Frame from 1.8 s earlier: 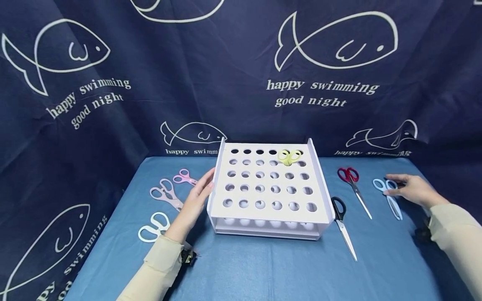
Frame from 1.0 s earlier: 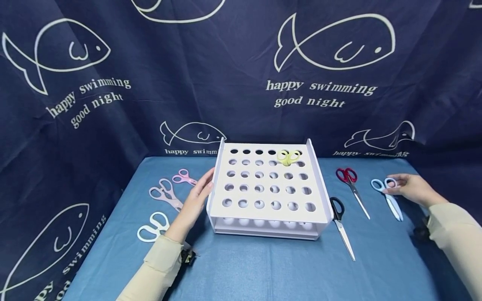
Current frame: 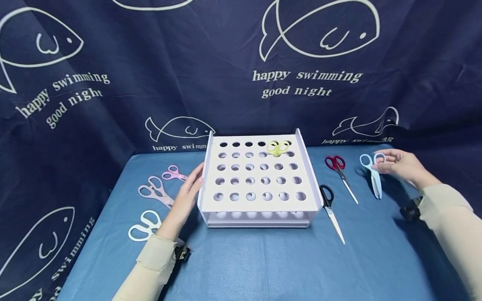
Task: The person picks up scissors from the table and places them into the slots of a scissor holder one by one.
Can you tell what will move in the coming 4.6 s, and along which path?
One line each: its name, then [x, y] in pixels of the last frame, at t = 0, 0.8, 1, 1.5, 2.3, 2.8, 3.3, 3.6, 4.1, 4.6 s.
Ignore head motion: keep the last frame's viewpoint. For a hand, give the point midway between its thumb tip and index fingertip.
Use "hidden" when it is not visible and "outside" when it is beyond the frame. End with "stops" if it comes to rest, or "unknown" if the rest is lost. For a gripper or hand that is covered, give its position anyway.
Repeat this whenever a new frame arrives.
light blue scissors: [374, 172] [357, 151] [355, 147] [348, 132] [336, 118] [323, 114] [309, 114] [295, 115] [274, 118] [262, 118]
right hand: [380, 161] [364, 143] [362, 139] [355, 122] [346, 108] [333, 105] [317, 104] [304, 104] [282, 108] [269, 109]

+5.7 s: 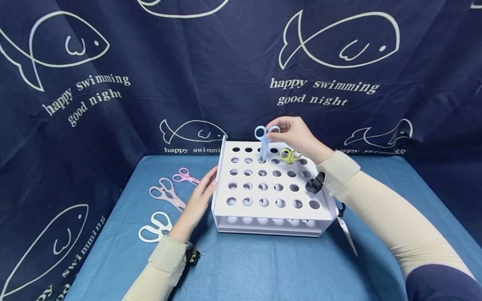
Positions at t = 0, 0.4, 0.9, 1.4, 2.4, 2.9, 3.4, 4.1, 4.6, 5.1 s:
light blue scissors: [265, 142] [263, 149] [261, 153] [261, 154] stops
right hand: [271, 133] [268, 142] [266, 147] [265, 149] stops

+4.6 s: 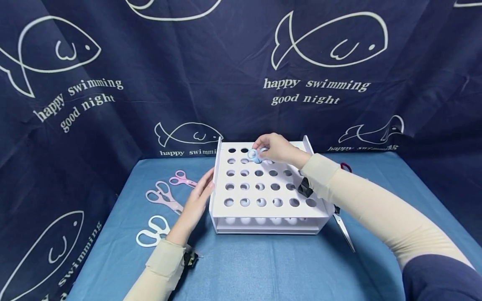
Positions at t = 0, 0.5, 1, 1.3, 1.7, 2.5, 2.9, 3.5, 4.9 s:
right hand: [262, 153] [260, 153] [259, 150] [262, 142] [275, 127] [314, 120] [332, 121] [344, 130] [354, 153]

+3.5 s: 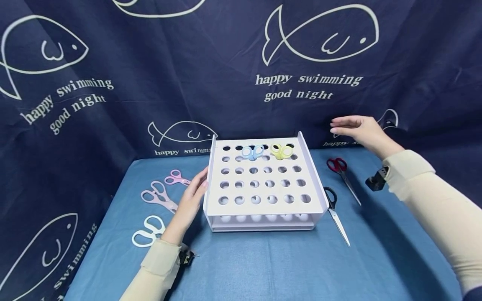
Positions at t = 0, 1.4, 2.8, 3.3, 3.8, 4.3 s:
red-handled scissors: [343, 176] [343, 176] [343, 176] [350, 168] stops
right hand: [337, 126] [348, 148] [343, 164] stops

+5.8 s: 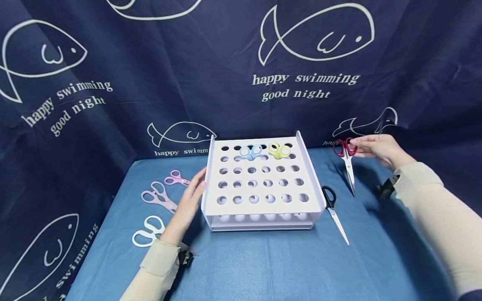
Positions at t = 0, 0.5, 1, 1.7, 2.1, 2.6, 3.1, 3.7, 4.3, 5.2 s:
red-handled scissors: [347, 160] [340, 144] [335, 126] [323, 98] [314, 92] [296, 97] [283, 104] [270, 111] [264, 118] [261, 128]
right hand: [358, 142] [353, 124] [349, 109] [341, 75] [332, 68] [315, 75] [298, 85] [284, 92] [275, 101] [272, 113]

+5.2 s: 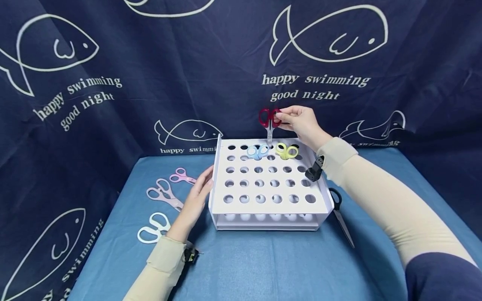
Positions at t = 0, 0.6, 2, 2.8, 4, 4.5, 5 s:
red-handled scissors: [270, 129] [269, 134] [268, 141] stops
right hand: [281, 113] [280, 118] [280, 128] [278, 129] [283, 113] [298, 105] [313, 108]

